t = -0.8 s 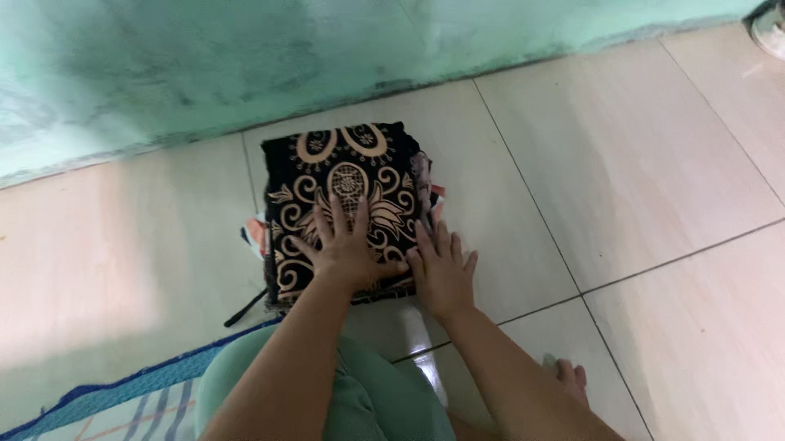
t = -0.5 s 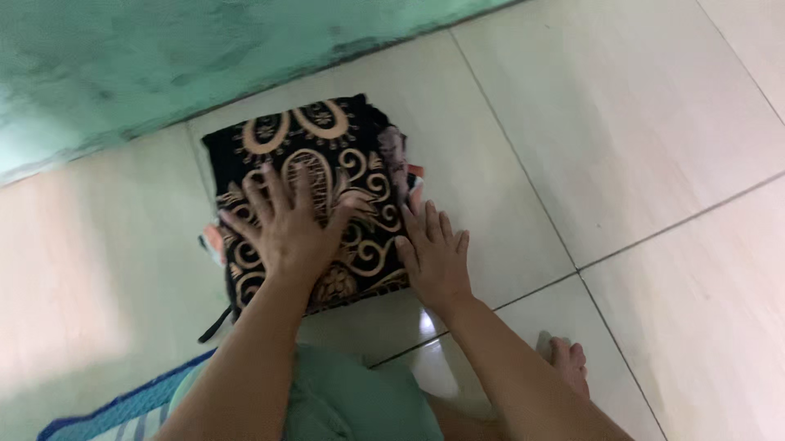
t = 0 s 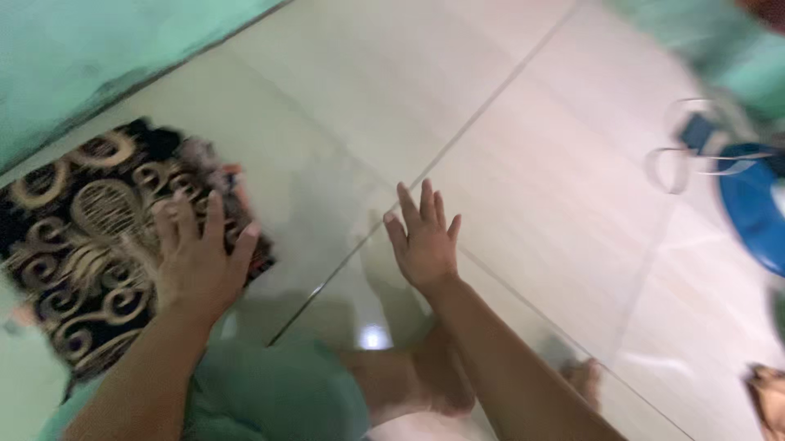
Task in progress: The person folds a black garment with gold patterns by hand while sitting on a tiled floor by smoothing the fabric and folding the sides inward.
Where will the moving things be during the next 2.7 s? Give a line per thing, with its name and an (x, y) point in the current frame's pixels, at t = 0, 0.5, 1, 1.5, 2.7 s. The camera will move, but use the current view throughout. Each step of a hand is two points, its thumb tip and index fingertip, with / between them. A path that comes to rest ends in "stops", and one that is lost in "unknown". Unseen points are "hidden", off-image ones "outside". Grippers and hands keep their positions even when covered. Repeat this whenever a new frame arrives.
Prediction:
tan-orange garment: (770, 402) (770, 402) (770, 402) (770, 402) outside
left hand: (253, 231)/(213, 193) (588, 261)/(566, 197) outside outside outside/(777, 434)
right hand: (388, 221)/(404, 187) (673, 265)/(718, 229) outside outside outside

